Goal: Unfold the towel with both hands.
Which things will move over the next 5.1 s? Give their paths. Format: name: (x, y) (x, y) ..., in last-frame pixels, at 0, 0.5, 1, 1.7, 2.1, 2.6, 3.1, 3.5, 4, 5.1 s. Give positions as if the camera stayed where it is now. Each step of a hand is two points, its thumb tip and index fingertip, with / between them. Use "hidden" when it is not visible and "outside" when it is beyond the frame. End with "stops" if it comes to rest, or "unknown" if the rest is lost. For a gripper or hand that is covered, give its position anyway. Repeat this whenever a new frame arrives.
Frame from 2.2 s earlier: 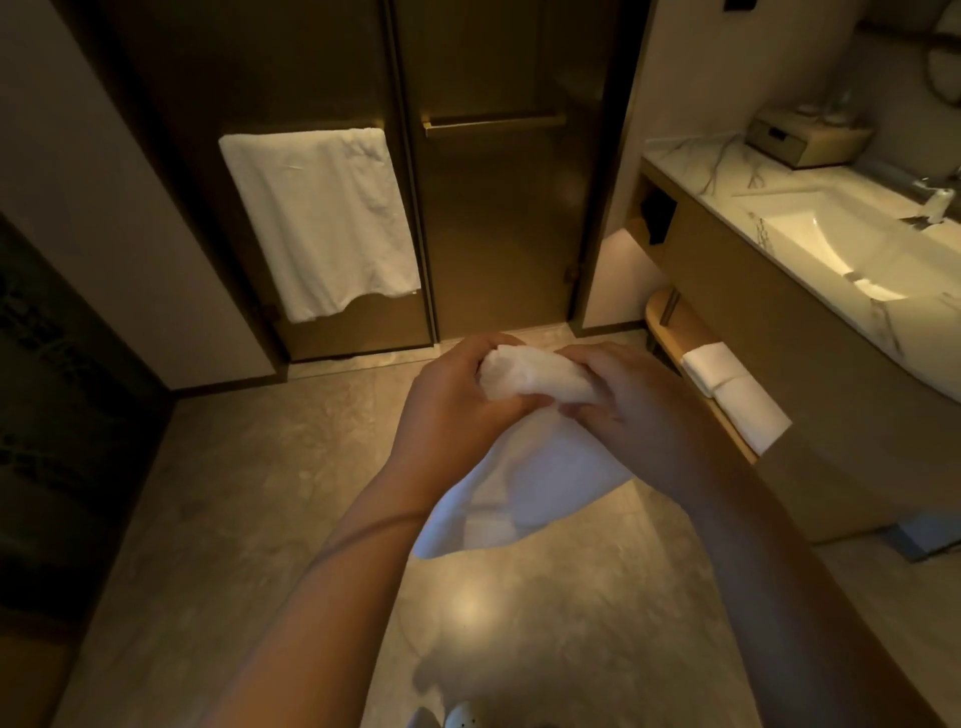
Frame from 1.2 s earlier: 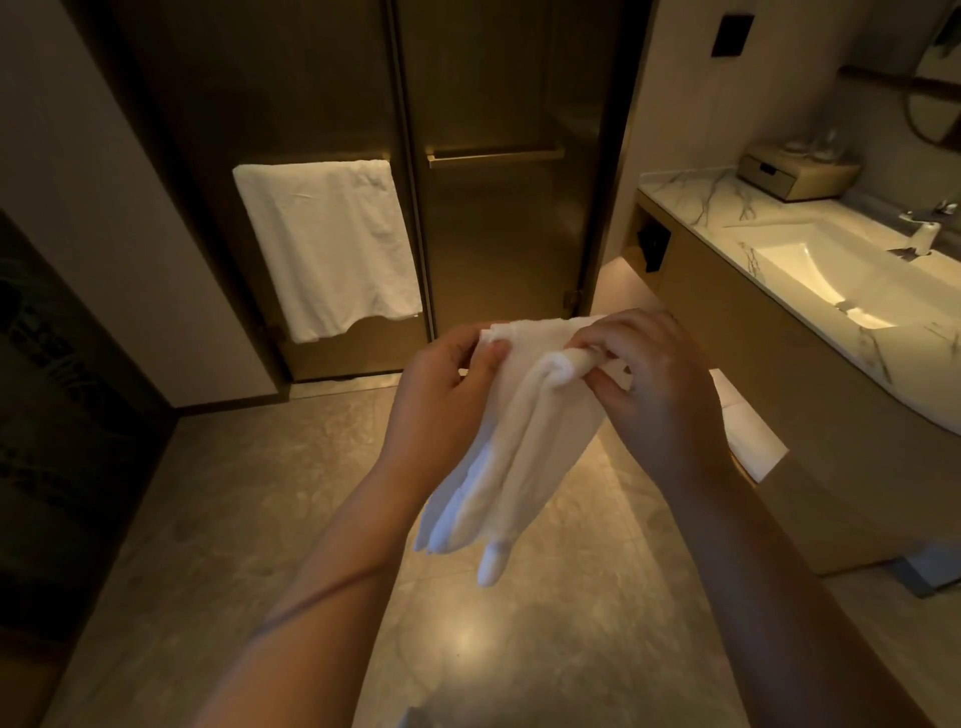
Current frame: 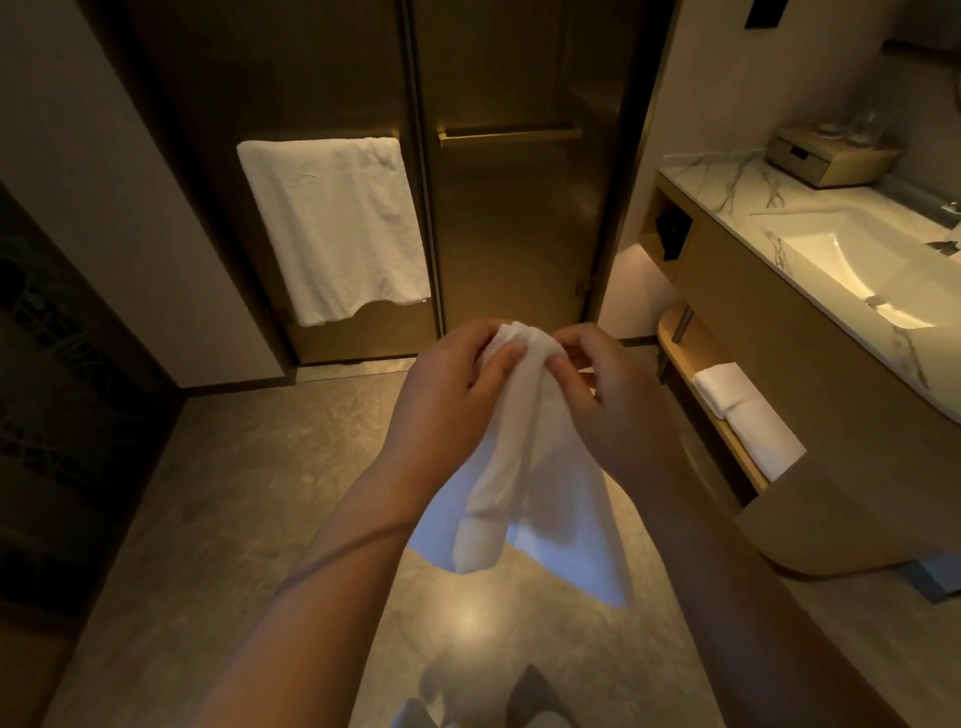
white towel: (529, 465) (537, 431) (530, 452) (497, 448) (516, 439) (515, 449) (455, 477) (451, 460) (457, 444) (435, 473)
left hand: (522, 340)/(526, 328) (510, 355)/(507, 365) (510, 377)/(506, 367) (503, 389)/(489, 388) (435, 402)/(428, 398) (448, 392)/(444, 380) (463, 402)/(464, 379) (421, 417)/(418, 393) (434, 383)/(432, 362) (445, 368)/(454, 364)
right hand: (547, 351)/(544, 344) (570, 319)/(573, 295) (557, 323)/(553, 309) (536, 372)/(536, 348) (540, 358)/(535, 343) (556, 367)/(558, 348) (480, 388)/(476, 373) (484, 372)/(477, 360) (501, 348)/(502, 338) (443, 320)/(451, 330)

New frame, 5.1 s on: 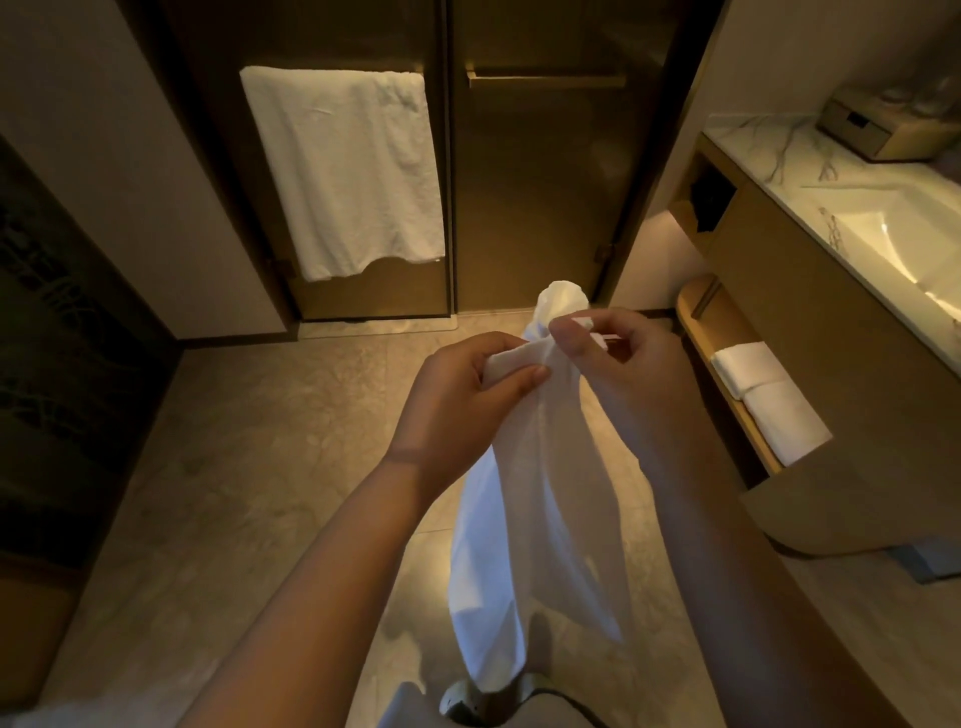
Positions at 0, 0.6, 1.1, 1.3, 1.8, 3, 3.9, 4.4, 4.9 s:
white towel: (533, 488) (556, 436) (539, 423) (553, 438) (546, 470) (580, 482) (630, 483) (615, 459) (619, 451)
left hand: (541, 363)/(552, 359) (524, 329)/(526, 314) (535, 317)/(551, 296) (552, 326)/(563, 323) (578, 341)/(581, 326) (623, 336)/(629, 302) (625, 342)/(640, 322) (576, 301)/(576, 301) (511, 314)/(508, 316)
right hand: (556, 309)/(555, 320) (646, 335)/(637, 319) (673, 382)/(666, 354) (646, 359)/(648, 317) (595, 340)/(587, 337) (628, 321)/(623, 295) (640, 318)/(625, 295) (695, 312)/(685, 289) (756, 315)/(745, 301)

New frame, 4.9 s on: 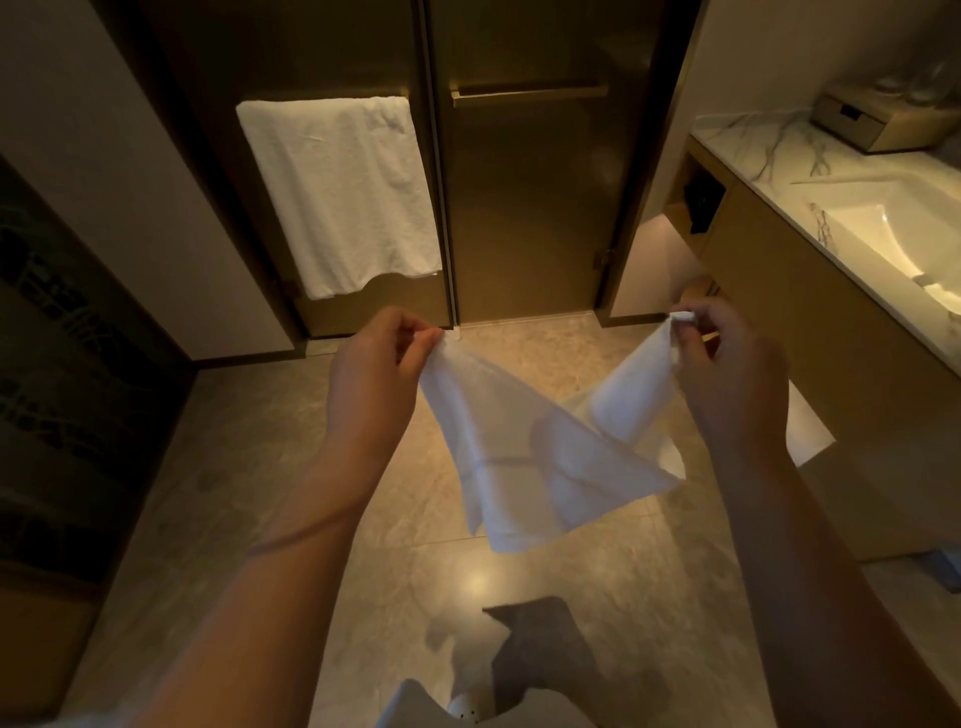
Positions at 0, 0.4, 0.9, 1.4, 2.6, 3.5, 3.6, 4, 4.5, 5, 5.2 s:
white towel: (548, 458) (542, 461) (522, 471) (530, 462) (529, 484) (578, 493) (586, 479) (601, 439) (573, 347) (578, 270) (582, 264)
left hand: (436, 328)/(435, 329) (404, 322)/(402, 324) (387, 336)/(380, 334) (361, 338)/(358, 336) (369, 412)/(370, 409) (553, 411)/(560, 398) (570, 404)/(577, 391) (593, 366)/(601, 353) (575, 282)/(580, 272) (581, 246)/(584, 240) (584, 234)/(586, 229)
right hand: (680, 319)/(673, 304) (687, 338)/(683, 327) (683, 350)/(679, 342) (692, 365)/(691, 363) (665, 414)/(660, 416) (604, 404)/(598, 407) (609, 399)/(606, 406) (628, 367)/(625, 372) (592, 278)/(592, 285) (590, 242)/(593, 247) (594, 231)/(596, 235)

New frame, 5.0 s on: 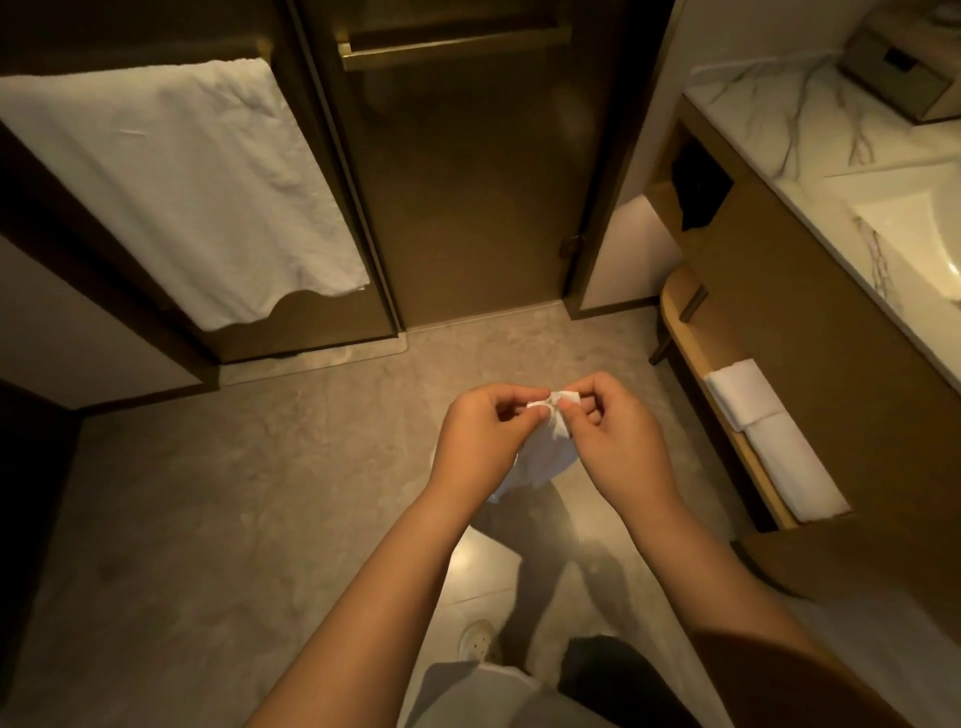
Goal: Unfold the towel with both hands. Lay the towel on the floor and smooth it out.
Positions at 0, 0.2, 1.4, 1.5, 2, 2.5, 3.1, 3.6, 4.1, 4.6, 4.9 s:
white towel: (541, 453) (547, 426) (509, 238) (495, 238) (515, 224) (532, 283) (509, 348) (507, 362) (505, 364) stops
left hand: (544, 405)/(548, 390) (548, 367)/(552, 353) (498, 197)/(499, 190) (489, 193)/(490, 186) (503, 208)/(503, 201) (521, 257)/(522, 252) (508, 311)/(508, 306) (498, 357)/(499, 349) (483, 377)/(481, 364) (486, 365)/(473, 347) (483, 370)/(475, 358)
right hand: (560, 397)/(565, 406) (564, 360)/(569, 367) (514, 187)/(514, 196) (498, 188)/(499, 199) (514, 195)/(514, 202) (526, 253)/(525, 257) (510, 309)/(510, 309) (511, 346)/(508, 346) (535, 347)/(531, 345) (507, 353)/(511, 343) (518, 359)/(518, 342)

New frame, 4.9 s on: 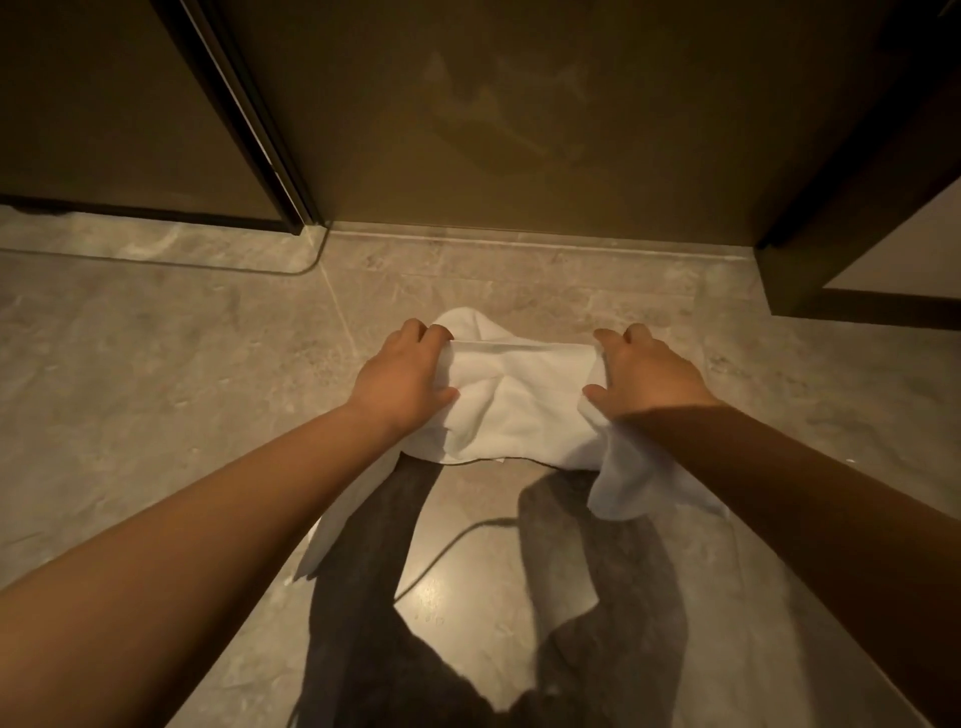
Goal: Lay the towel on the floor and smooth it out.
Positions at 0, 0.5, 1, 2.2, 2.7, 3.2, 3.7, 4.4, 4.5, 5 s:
white towel: (518, 405) (510, 364) (457, 370) (464, 411) (478, 442) (475, 443) (462, 449) (494, 475) (498, 475) (505, 481)
left hand: (457, 386)/(445, 339) (412, 325)/(412, 296) (374, 421)/(378, 402) (440, 514)/(445, 448) (459, 460)/(464, 399) (493, 444)/(515, 352) (479, 463)/(488, 391) (475, 485)/(485, 413) (476, 488)/(490, 418) (472, 511)/(501, 422)
right hand: (585, 384)/(599, 327) (621, 329)/(598, 311) (584, 434)/(549, 412) (551, 495)/(542, 437) (560, 459)/(550, 406) (548, 402)/(518, 368) (524, 423)/(539, 371) (582, 396)/(590, 376) (628, 377)/(628, 371) (602, 441)/(597, 404)

